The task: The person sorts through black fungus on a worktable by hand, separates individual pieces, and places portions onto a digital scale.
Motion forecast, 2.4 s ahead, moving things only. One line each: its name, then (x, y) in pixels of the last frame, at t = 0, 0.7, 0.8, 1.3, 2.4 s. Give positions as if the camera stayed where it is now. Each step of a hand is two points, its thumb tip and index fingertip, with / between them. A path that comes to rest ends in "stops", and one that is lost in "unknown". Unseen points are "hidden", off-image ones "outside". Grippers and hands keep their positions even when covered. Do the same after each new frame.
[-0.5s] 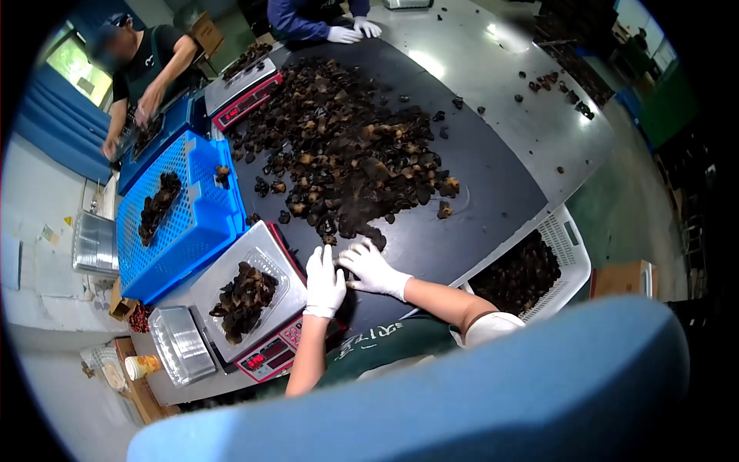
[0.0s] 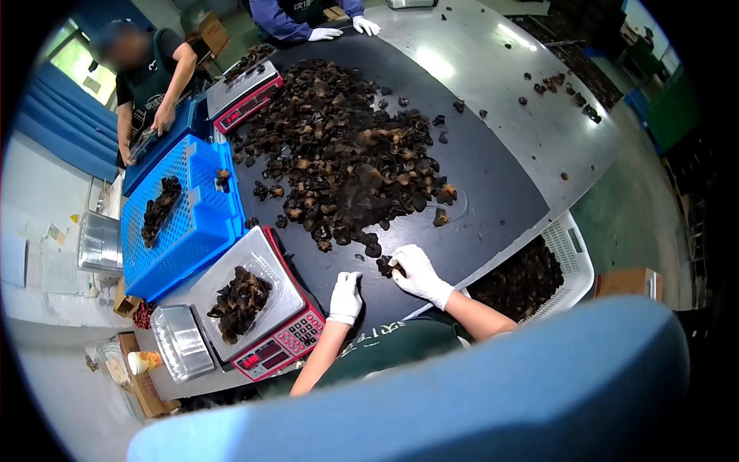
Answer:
small handful of black fungus: (385, 267) (401, 256) (386, 258) hidden hidden
piece of black fungus: hidden (337, 273) (296, 294) hidden hidden
left hand: (355, 286)/(358, 272) (332, 269)/(329, 258) (292, 289)/(285, 278) (211, 316)/(207, 306) (216, 345)/(203, 337)
right hand: (394, 273)/(394, 264) (395, 242)/(391, 234) (380, 240)/(376, 230) (221, 318)/(205, 303) (265, 283)/(258, 269)

